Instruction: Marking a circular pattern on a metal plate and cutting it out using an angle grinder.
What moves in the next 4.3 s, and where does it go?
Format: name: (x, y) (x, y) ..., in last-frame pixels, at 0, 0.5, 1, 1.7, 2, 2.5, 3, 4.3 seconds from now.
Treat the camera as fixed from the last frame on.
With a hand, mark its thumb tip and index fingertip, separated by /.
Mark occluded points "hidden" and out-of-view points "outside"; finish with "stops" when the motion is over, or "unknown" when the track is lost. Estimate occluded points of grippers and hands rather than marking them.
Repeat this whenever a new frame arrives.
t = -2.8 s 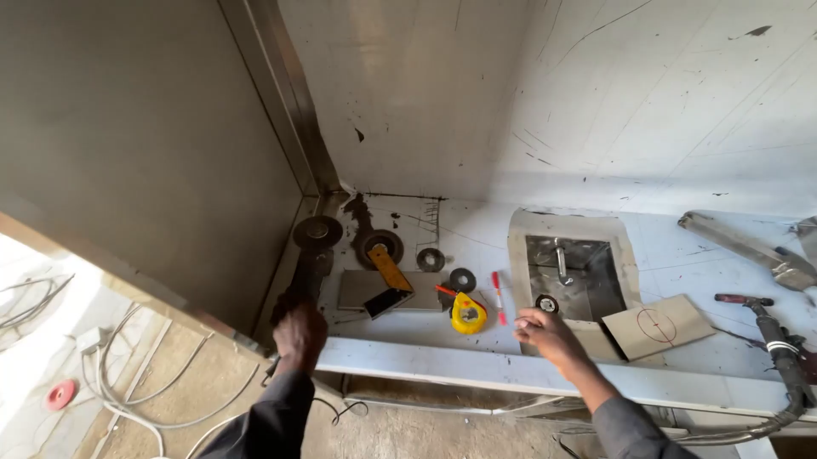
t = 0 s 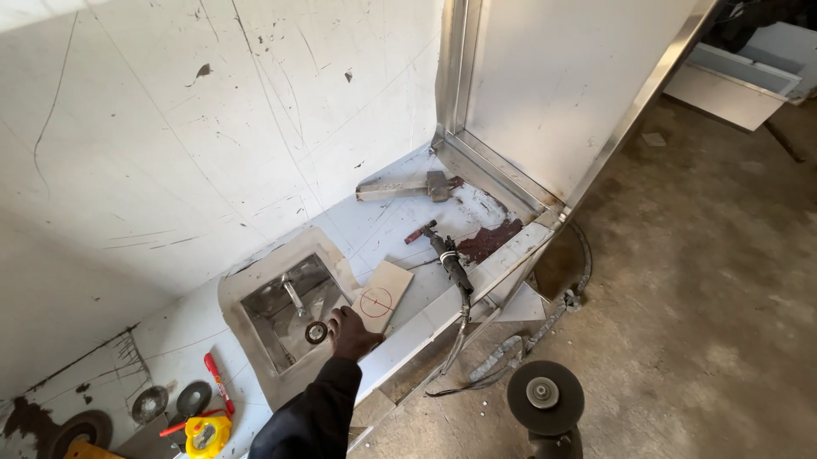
gray angle grinder: hidden (473, 419) outside outside outside outside outside outside
metal plate marked with a red circle: (378, 300) (304, 458) outside outside outside outside outside outside
left hand: (385, 340)/(350, 316) outside outside outside outside stops

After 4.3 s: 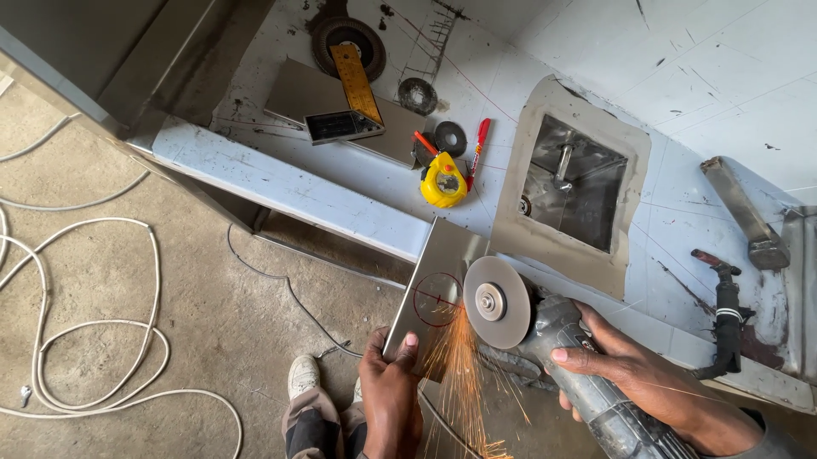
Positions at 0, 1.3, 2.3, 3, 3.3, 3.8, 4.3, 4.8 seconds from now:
gray angle grinder: (577, 367) (579, 344) (578, 334) (560, 344) (560, 341) (559, 332) (557, 318) (558, 310)
metal plate marked with a red circle: (437, 300) (432, 303) (422, 299) (414, 295) stops
left hand: (412, 334)/(411, 330) (408, 333)/(406, 324) (393, 324)/(391, 313) (382, 314)/(383, 301) (380, 313)/(382, 302) (379, 312)/(380, 301) stops
right hand: (556, 348)/(544, 295) (549, 335)/(576, 277) (541, 325)/(550, 271) (535, 331)/(519, 290) (544, 324)/(536, 285) (528, 310)/(537, 265) (517, 307)/(537, 244) (520, 309)/(536, 236)

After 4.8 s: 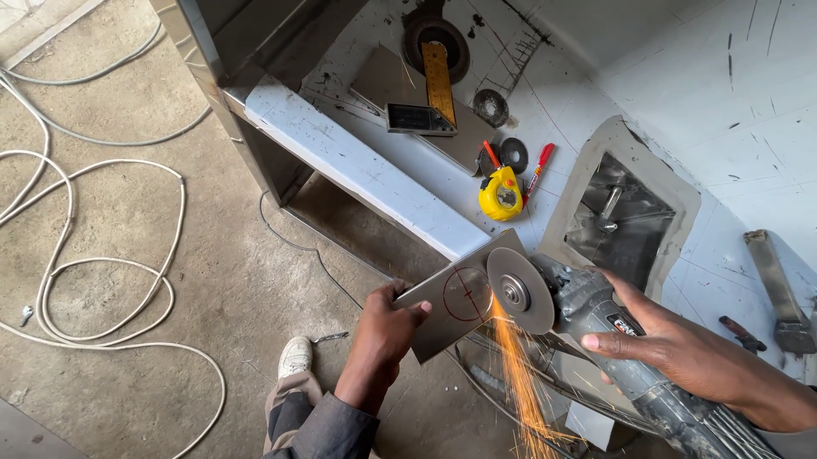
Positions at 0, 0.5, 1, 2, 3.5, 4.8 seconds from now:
gray angle grinder: (620, 342) (625, 334) (623, 320) (628, 366) hidden hidden
metal plate marked with a red circle: (465, 295) (464, 297) (461, 295) (455, 286) (452, 268) (450, 269)
left hand: (428, 304)/(430, 296) (428, 304)/(429, 297) (426, 302)/(427, 296) (394, 300)/(400, 290) (418, 280)/(420, 253) (412, 278)/(419, 255)
right hand: (587, 333)/(604, 266) (584, 328)/(585, 249) (582, 320)/(579, 237) (597, 362)/(610, 274) unknown

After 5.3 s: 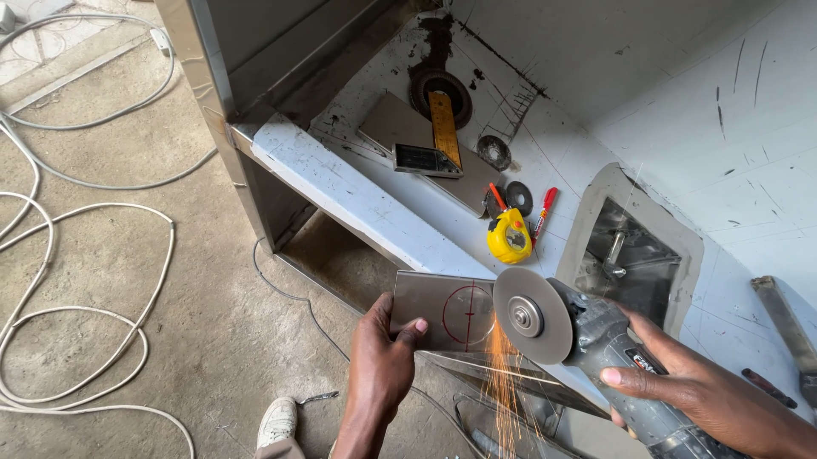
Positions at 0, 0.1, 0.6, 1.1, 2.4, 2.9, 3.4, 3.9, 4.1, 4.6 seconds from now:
gray angle grinder: (625, 371) (625, 370) (626, 361) (627, 350) (624, 334) (659, 392) (638, 391) (623, 365) (616, 362) (611, 358)
metal plate marked with a red circle: (465, 314) (464, 314) (464, 315) (465, 317) (463, 322) (467, 311) (469, 291) (464, 294) stops
left hand: (422, 324)/(429, 298) (422, 326)/(430, 297) (422, 324)/(430, 298) (418, 327)/(425, 310) (416, 328)/(426, 303) (417, 317)/(402, 305) (424, 274)/(419, 265) (424, 271)/(419, 258) stops
right hand: (598, 359)/(605, 291) (594, 351)/(602, 283) (586, 345)/(591, 274) (597, 349)/(592, 269) (593, 344)/(581, 247) (622, 431)/(599, 317) (581, 437)/(553, 319) (560, 421)/(527, 309) (552, 418)/(518, 303) (542, 400)/(512, 286)

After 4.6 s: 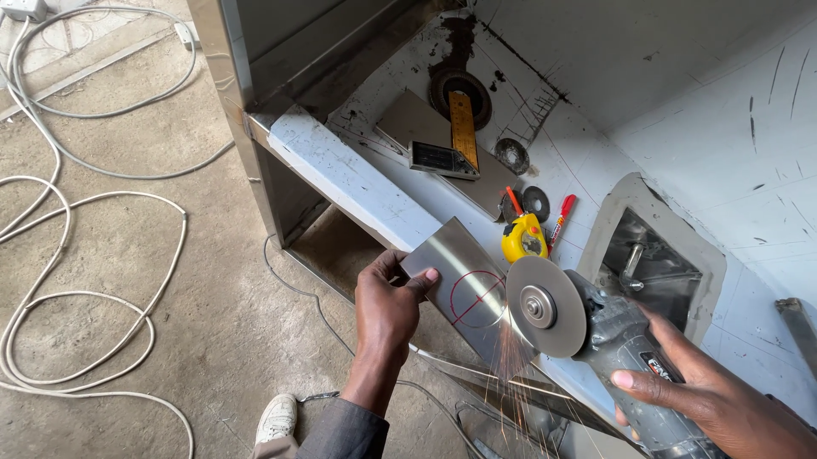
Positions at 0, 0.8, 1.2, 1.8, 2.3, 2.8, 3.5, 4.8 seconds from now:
gray angle grinder: (637, 372) (635, 352) (637, 344) (637, 332) (635, 321) (671, 336) (716, 414) (644, 418)
metal plate marked with a red circle: (475, 298) (472, 300) (471, 300) (471, 301) (471, 302) (484, 300) (520, 313) (489, 318)
left hand: (435, 273)/(432, 255) (432, 272)/(429, 260) (431, 274)/(426, 260) (432, 273)/(423, 270) (430, 273)/(424, 257) (447, 265)/(409, 261) (487, 314)/(469, 296) (464, 364)/(473, 351)
right hand: (560, 413)/(532, 291) (563, 394)/(543, 272) (584, 374)/(566, 263) (591, 352)/(577, 242) (588, 335)/(581, 224) (596, 374)/(594, 249) (670, 454)/(675, 338) (607, 434)/(627, 321)

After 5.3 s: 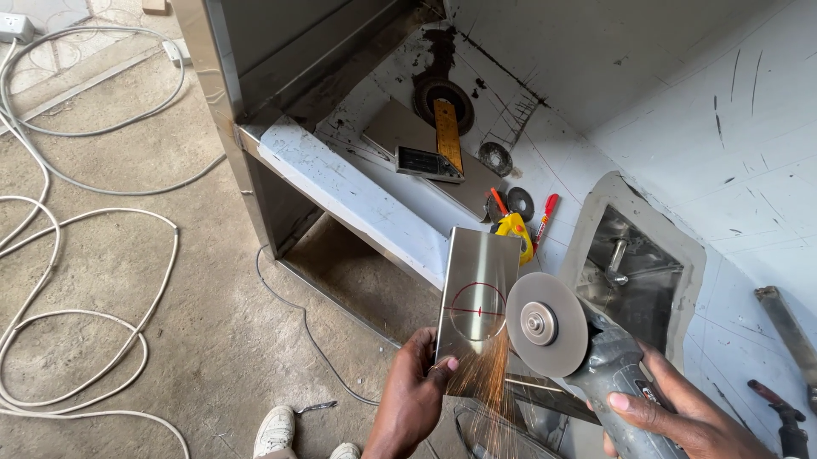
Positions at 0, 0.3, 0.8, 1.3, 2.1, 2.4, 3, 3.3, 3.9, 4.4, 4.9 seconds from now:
gray angle grinder: (622, 389) (623, 384) (626, 376) (627, 365) (627, 348) (625, 344) (623, 328) (632, 360) (651, 411) (627, 418) (621, 415)
metal plate marked with a red circle: (477, 312) (476, 313) (477, 315) (477, 315) (475, 319) (473, 319) (473, 320) (466, 323) (461, 308) (467, 305) (470, 303)
left hand: (456, 360)/(464, 344) (454, 363)/(463, 345) (454, 362)/(462, 345) (453, 361)/(462, 346) (450, 365)/(460, 343) (447, 365)/(459, 345) (446, 366)/(459, 340) (447, 375)/(426, 312) (411, 337)/(398, 362) (415, 323)/(416, 309) (419, 318)/(423, 306)
right hand: (604, 420)/(618, 323) (612, 422)/(627, 327) (614, 403)/(636, 321) (598, 375)/(617, 289) (596, 351)/(604, 264) (593, 342)/(596, 255) (596, 344)/(583, 251) (618, 368)/(608, 285) (648, 395)/(626, 332) (621, 405)/(616, 348) (615, 402)/(615, 349)

